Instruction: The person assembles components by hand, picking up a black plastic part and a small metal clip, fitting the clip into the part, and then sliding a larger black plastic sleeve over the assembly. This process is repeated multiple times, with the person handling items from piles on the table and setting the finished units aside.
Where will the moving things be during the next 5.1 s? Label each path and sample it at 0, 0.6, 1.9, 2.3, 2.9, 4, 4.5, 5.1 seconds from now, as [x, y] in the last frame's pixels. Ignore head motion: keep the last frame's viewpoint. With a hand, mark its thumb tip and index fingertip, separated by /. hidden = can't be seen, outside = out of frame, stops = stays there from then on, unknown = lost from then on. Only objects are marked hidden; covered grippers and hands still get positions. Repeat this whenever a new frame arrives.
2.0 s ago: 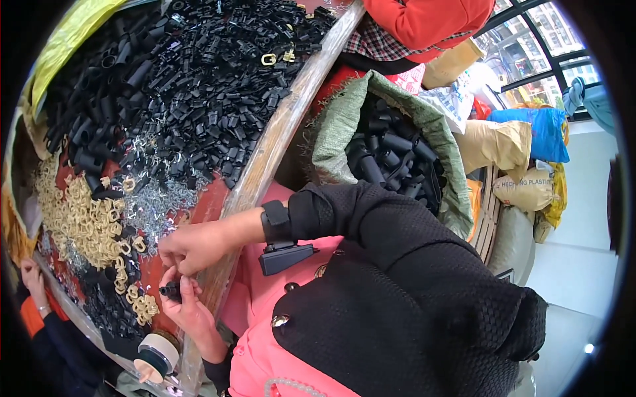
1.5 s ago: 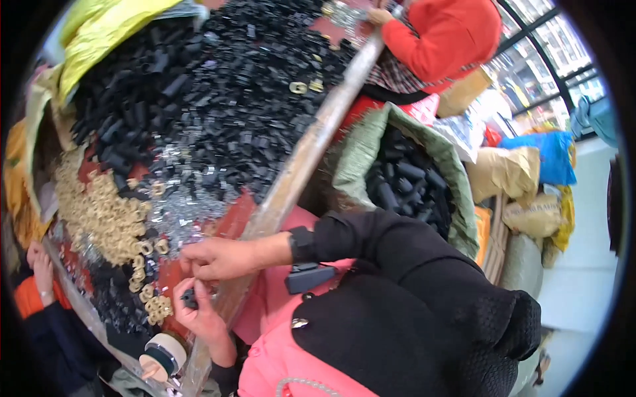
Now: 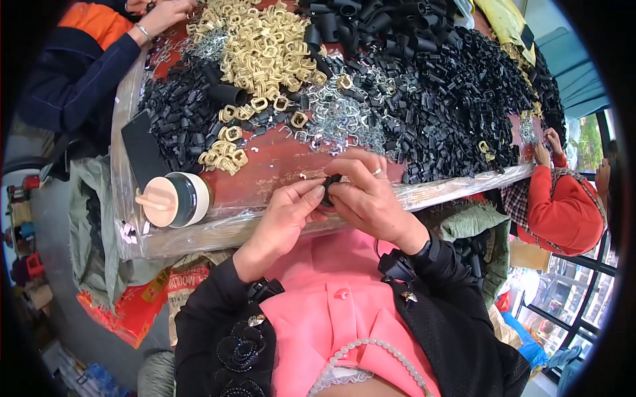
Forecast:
small black plastic part: [329, 191] [308, 188] hidden hidden [283, 184] [302, 180] [306, 180] [318, 188]
left hand: [318, 189]/[330, 180] [301, 197]/[310, 186] unknown
right hand: [340, 197]/[338, 190] [317, 198]/[318, 192] [305, 110]/[305, 103] [378, 81]/[382, 74] [404, 81]/[406, 86] [325, 184]/[327, 185] [327, 186]/[335, 185] [328, 200]/[334, 198]

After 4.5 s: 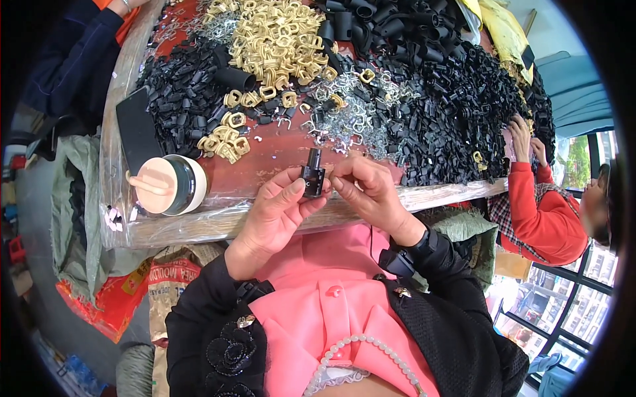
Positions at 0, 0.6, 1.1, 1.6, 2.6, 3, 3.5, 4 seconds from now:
small black plastic part: [313, 174] [325, 182] [326, 189] [305, 173] [315, 155] [317, 165] [333, 172] [328, 170]
beige plastic clip: [338, 100] [338, 100] [338, 100] [338, 119] [338, 160] [353, 158] [348, 177] [329, 180]
left hand: [298, 181]/[313, 170] [311, 193]/[324, 181] [313, 197]/[324, 187] [295, 183]/[307, 175] [312, 168]/[322, 156] [307, 175]/[316, 168] [321, 179]/[330, 173] [314, 180]/[327, 175]
right hand: [334, 182]/[341, 181] [334, 196]/[341, 194] [337, 201]/[344, 189] [342, 102]/[345, 98] [340, 158]/[337, 157] [349, 162]/[348, 171] [358, 177]/[351, 179] [333, 187]/[331, 181]

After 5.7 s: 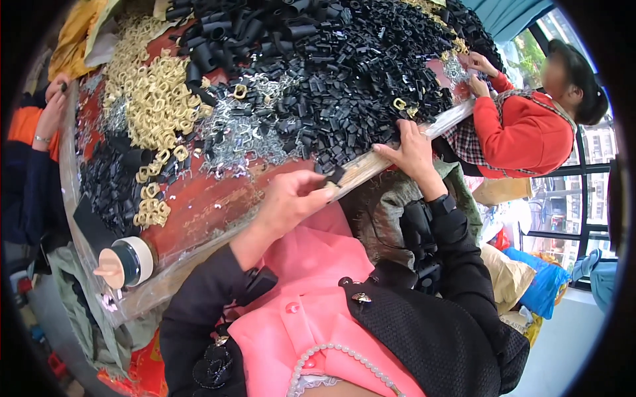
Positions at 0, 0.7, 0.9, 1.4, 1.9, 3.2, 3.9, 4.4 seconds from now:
small black plastic part: [334, 179] [354, 118] [337, 145] [363, 136] [225, 201] [194, 201] [194, 218] [192, 239]
beige plastic clip: [331, 188] [353, 125] [336, 153] [364, 142] [228, 209] [198, 209] [197, 228] [196, 248]
left hand: [323, 190]/[323, 185] [352, 128]/[352, 126] [337, 152]/[338, 150] [358, 150]/[355, 150] [224, 208]/[231, 198] [192, 213]/[200, 201] [189, 231]/[199, 218] [192, 255]/[197, 238]
right hand: [379, 144]/[402, 120] [339, 103]/[348, 81] [364, 112]/[375, 95] [346, 131]/[356, 122] [326, 146]/[325, 141] [270, 190]/[265, 186] [214, 171]/[207, 168] [176, 202]/[170, 198]

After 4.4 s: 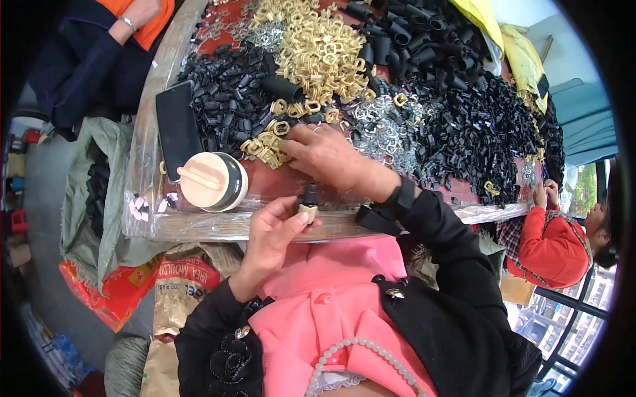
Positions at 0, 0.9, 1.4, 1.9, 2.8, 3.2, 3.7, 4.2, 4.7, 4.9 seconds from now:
small black plastic part: [309, 201] [351, 175] [333, 185] [397, 158] [405, 160] [409, 160] [414, 152] [408, 161] [399, 168] [395, 170]
beige plastic clip: [308, 212] [348, 185] [331, 193] [395, 166] [402, 163] [405, 162] [411, 161] [403, 167] [393, 174] [391, 176]
small metal clip: hidden hidden hidden [411, 171] [420, 159] hidden hidden hidden hidden hidden
black plastic sleeve with lever: hidden hidden hidden hidden hidden hidden [467, 79] [440, 154] [432, 159] [430, 162]
left hand: [304, 217]/[309, 203] [344, 186]/[348, 178] [329, 193]/[334, 186] [390, 166]/[390, 158] [412, 162]/[416, 168] [401, 150]/[409, 161] [406, 154]/[404, 147] [403, 166]/[399, 153] [391, 173]/[389, 161] [389, 175]/[388, 165]
right hand: [299, 157]/[294, 149] [417, 135]/[418, 128] [393, 120]/[393, 113] [419, 174]/[412, 175] [420, 172]/[427, 159] [449, 94]/[453, 86] [462, 81]/[468, 73] [451, 155]/[455, 142] [440, 159]/[447, 147] [435, 162]/[446, 153]

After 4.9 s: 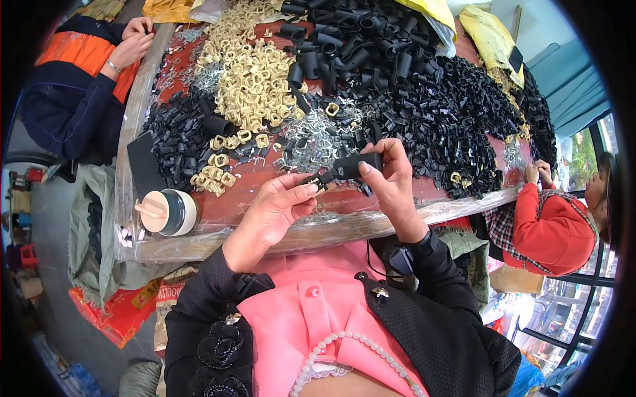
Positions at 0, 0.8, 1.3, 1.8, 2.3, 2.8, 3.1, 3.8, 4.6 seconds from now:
small black plastic part: [319, 181] [322, 203] [320, 190] [320, 204] [321, 201] [322, 200] [317, 202] [312, 195] [314, 201]
black plastic sleeve with lever: [357, 166] [342, 202] [345, 206] [353, 198] [350, 192] [359, 193] [348, 199] [344, 197] [342, 216]
left hand: [309, 186]/[314, 177] [309, 197]/[320, 201] [307, 191]/[315, 187] [317, 198]/[326, 195] [316, 197]/[326, 192] [317, 196]/[326, 192] [316, 200]/[322, 192] [319, 194]/[323, 187] [323, 201]/[320, 176]
right hand: [361, 164]/[375, 152] [322, 214]/[317, 193] [337, 197]/[337, 177] [364, 188]/[368, 173] [355, 178]/[358, 167] [350, 195]/[355, 175] [345, 198]/[341, 184] [347, 188]/[340, 177] [359, 214]/[345, 157]

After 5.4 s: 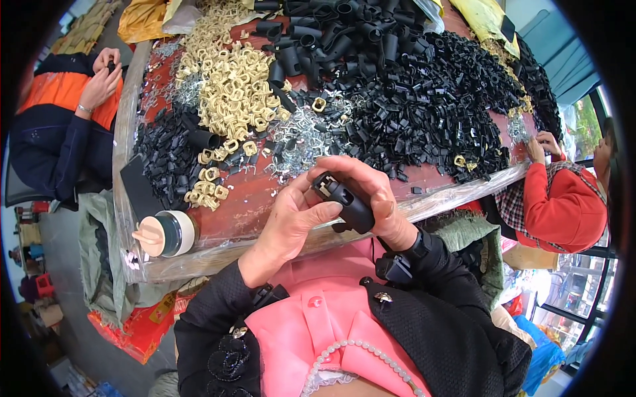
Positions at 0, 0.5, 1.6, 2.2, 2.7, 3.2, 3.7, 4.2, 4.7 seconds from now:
black plastic sleeve with lever: [350, 206] [383, 219] hidden hidden hidden hidden hidden hidden hidden
left hand: [338, 206]/[333, 168] [355, 210]/[351, 181] [327, 84]/[316, 67] [398, 101]/[397, 84] [401, 100]/[407, 78] [409, 99]/[408, 64] [370, 92]/[362, 60] [353, 92]/[341, 89] [313, 161]/[313, 159]
right hand: [394, 205]/[322, 165] [412, 208]/[368, 198] [444, 161]/[451, 155] [418, 147]/[423, 136] [454, 77]/[467, 69] [427, 74]/[426, 71] [397, 96]/[397, 60] [392, 134]/[393, 106] [438, 159]/[454, 140]

